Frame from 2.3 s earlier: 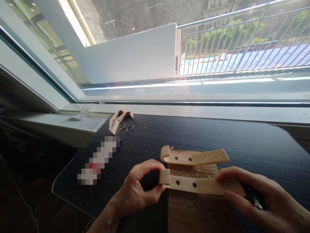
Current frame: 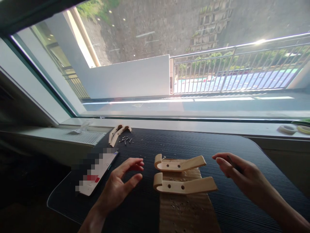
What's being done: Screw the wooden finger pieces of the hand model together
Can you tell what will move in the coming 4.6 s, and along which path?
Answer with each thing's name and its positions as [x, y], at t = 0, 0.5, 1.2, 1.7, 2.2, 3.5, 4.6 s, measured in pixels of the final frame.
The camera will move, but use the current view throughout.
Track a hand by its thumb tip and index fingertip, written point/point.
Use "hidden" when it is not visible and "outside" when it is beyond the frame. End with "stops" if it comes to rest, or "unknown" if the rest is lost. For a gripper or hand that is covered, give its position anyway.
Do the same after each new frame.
black-handled screwdriver: [234, 165] [226, 164] [218, 163] [217, 164] [218, 165] [232, 175] [221, 192]
small metal screw: hidden hidden hidden [182, 174] hidden hidden [182, 183]
left hand: [140, 174]/[141, 160] [121, 137]/[123, 139] [126, 142]/[124, 144] [179, 175]/[177, 179] [191, 190]/[186, 194] [189, 189]/[186, 194] [168, 169]/[174, 163]

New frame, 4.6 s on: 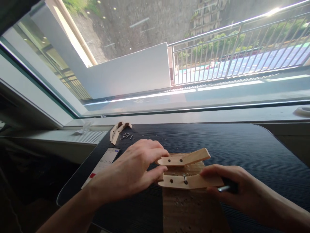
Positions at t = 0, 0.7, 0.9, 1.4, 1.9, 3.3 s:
left hand: [166, 167]/[173, 159] [159, 179]/[168, 174] [158, 177]/[167, 171] [159, 180]/[168, 175] [189, 180]/[186, 185] [191, 183]/[188, 190]
right hand: [215, 190]/[201, 176] [211, 189]/[201, 173] [209, 187]/[202, 172] [205, 183]/[201, 176] [208, 185]/[202, 178] [208, 184]/[202, 178]

